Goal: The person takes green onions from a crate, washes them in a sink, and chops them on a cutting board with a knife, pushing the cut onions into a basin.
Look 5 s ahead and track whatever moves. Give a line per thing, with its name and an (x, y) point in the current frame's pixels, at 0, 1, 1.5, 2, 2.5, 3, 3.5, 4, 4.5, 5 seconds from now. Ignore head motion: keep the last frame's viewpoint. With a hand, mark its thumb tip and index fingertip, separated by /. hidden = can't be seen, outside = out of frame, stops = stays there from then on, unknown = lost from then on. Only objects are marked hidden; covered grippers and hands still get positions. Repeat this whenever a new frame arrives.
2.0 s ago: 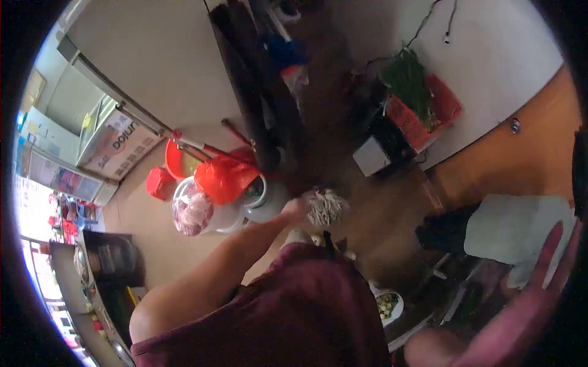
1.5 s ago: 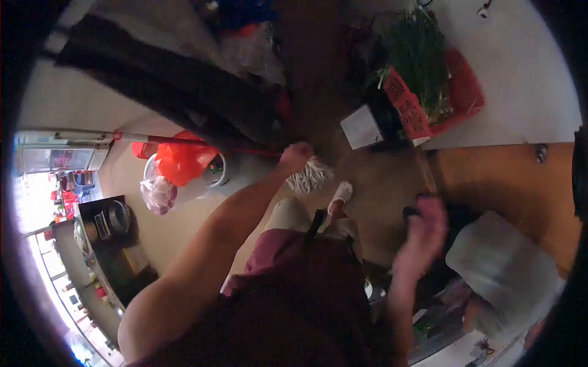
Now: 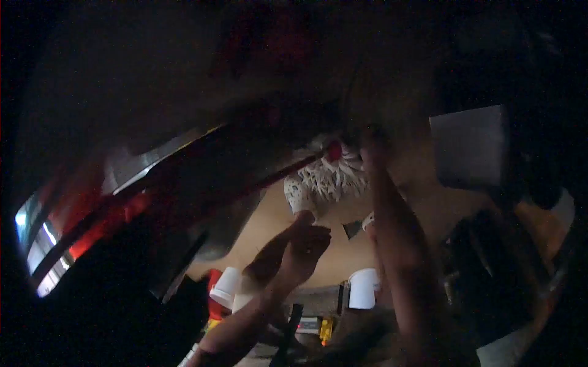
small bunch of green onions: hidden (394, 150) (389, 153) (382, 157) (373, 163) outside (477, 364) outside hidden hidden
left hand: (319, 237)/(323, 222) (322, 284)/(323, 272) (344, 202)/(343, 195) (344, 201)/(345, 190) (329, 250)/(333, 234) outside/(433, 351) (546, 151)/(535, 129) unknown
right hand: (363, 142)/(367, 136) (386, 170)/(390, 163) (438, 106)/(443, 100) (425, 109)/(430, 102) (355, 204)/(355, 188) outside outside outside unknown

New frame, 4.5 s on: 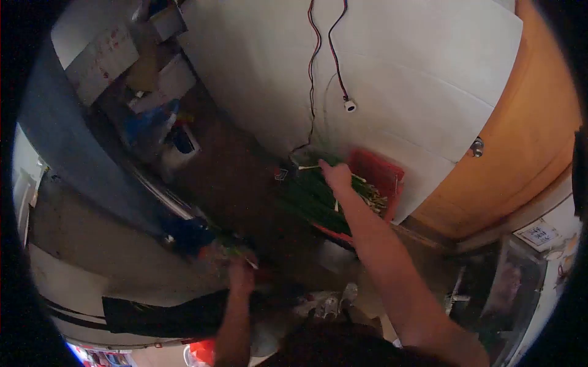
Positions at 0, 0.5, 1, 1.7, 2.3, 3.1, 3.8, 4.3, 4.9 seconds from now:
small bunch of green onions: (235, 251) (263, 271) (415, 281) (530, 266) (533, 265) (527, 280) (545, 267) hidden hidden
left hand: (246, 260)/(245, 256) (272, 281)/(270, 272) (417, 263)/(421, 271) (532, 269)/(528, 274) (534, 276)/(533, 277) (526, 292)/(525, 295) (543, 271)/(541, 270) (546, 272)/(544, 271) (528, 256)/(528, 252)
right hand: (321, 167)/(328, 172) (319, 167)/(316, 174) (413, 300)/(418, 289) (515, 306)/(513, 302) (527, 313)/(523, 317) (537, 292)/(537, 292) (535, 305)/(531, 308) (543, 273)/(545, 271) (538, 251)/(546, 239)

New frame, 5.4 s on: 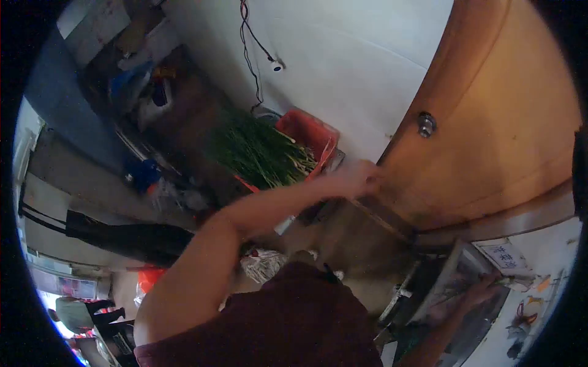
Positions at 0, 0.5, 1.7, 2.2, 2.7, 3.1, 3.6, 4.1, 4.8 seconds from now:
small bunch of green onions: (462, 292) (404, 269) (349, 225) (346, 222) (347, 229) (319, 184) hidden hidden hidden
large bunch of green onions: (260, 153) (260, 153) (260, 153) (260, 153) (277, 144) (277, 133) (284, 133) (286, 125) (284, 136)
left hand: (375, 190)/(380, 179) (284, 138)/(290, 132) (295, 163)/(311, 151) (275, 185)/(301, 176) (284, 165)/(297, 165) (285, 133)/(300, 127) (294, 137)/(308, 120) (295, 131)/(307, 116) (293, 141)/(294, 114)
right hand: (485, 270)/(489, 266) (424, 257)/(419, 261) (371, 215)/(367, 217) (372, 209)/(366, 211) (372, 219)/(367, 219) (321, 167)/(321, 171) (311, 126)/(311, 130) (291, 114)/(316, 115) (308, 106)/(316, 101)

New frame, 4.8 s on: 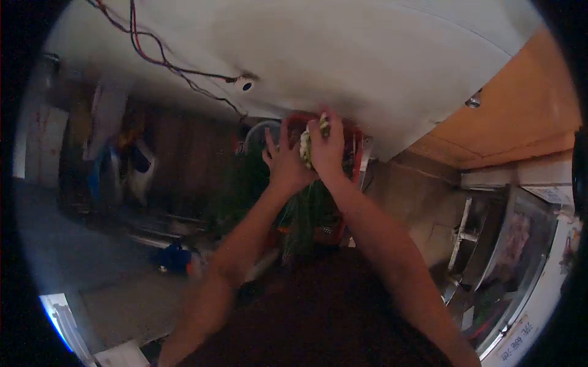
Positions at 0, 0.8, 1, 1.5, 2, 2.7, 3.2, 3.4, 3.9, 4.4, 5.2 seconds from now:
cleaver: (468, 318) (468, 318) (468, 318) (468, 318) (468, 318) (474, 325) (471, 334) (472, 328) (468, 339) hidden hidden
large bunch of green onions: (305, 183) (295, 225) (315, 220) (513, 299) (495, 303) (496, 296) (486, 297) stops
left hand: (315, 170)/(298, 134) (295, 164)/(283, 141) (306, 156)/(292, 130) (497, 308)/(511, 303) (481, 311)/(494, 315) (479, 315)/(494, 319) (476, 320)/(487, 323) (476, 325)/(490, 325) (480, 331)/(500, 325) (428, 250)/(426, 242) (321, 171)/(324, 161)
right hand: (314, 121)/(321, 108) (278, 136)/(285, 132) (330, 123)/(328, 118) (507, 321)/(511, 315) (457, 340)/(463, 336) (463, 334)/(466, 334) (461, 338)/(464, 339) (459, 339)/(463, 338) (455, 346)/(460, 343) (457, 333)/(458, 333) (438, 340)/(445, 342)

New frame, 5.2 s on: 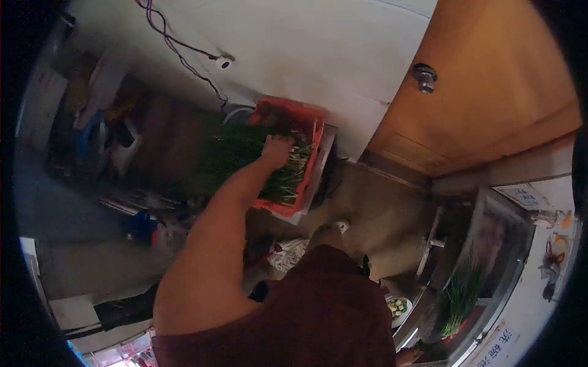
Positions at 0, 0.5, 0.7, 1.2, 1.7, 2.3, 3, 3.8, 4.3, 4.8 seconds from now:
cleaver: hidden (416, 342) (422, 352) (414, 353) (417, 356) (418, 353) (434, 337) (425, 344) (423, 349) (426, 351)
few stalks of green onion: hidden hidden hidden hidden (502, 284) (466, 319) hidden hidden hidden hidden
left hand: (286, 152)/(290, 144) (294, 152)/(297, 147) (275, 151)/(284, 146) (286, 97)/(287, 88) (498, 290)/(504, 284) (449, 328)/(468, 328) (444, 331)/(461, 333) (447, 336)/(449, 337) (447, 341)/(448, 342) (459, 352)/(460, 351)
right hand: (406, 342)/(414, 344) (396, 350)/(397, 350) (403, 348)/(402, 349) (398, 346)/(397, 347) (405, 351)/(406, 351) (411, 351)/(410, 351) (426, 342)/(427, 340) (417, 346)/(417, 344) (417, 349)/(417, 347) (420, 351)/(420, 352)

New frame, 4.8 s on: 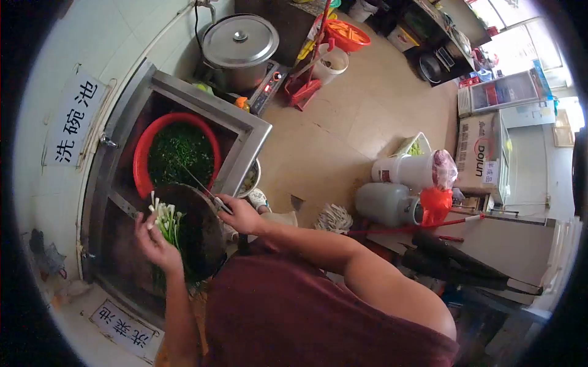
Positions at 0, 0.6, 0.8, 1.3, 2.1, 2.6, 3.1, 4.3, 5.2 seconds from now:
cleaver: (204, 188) (201, 191) (198, 200) (155, 189) (169, 208) (185, 211) (185, 208) (170, 202) (174, 205)
few stalks of green onion: hidden (90, 326) (135, 273) hidden hidden hidden hidden hidden hidden
left hand: (152, 223)/(151, 218) (63, 300)/(64, 291) (129, 249)/(126, 242) (143, 216)/(132, 217) (177, 233)/(143, 208) (183, 229)/(149, 205) (185, 231)/(152, 206) (179, 220)/(149, 203) (152, 211)/(151, 212)
right hand: (220, 214)/(216, 197) (223, 216)/(218, 204) (215, 220)/(208, 206) (180, 197)/(172, 185) (204, 220)/(192, 204) (221, 235)/(211, 221) (210, 227)/(207, 217) (198, 220)/(186, 202) (198, 219)/(201, 209)

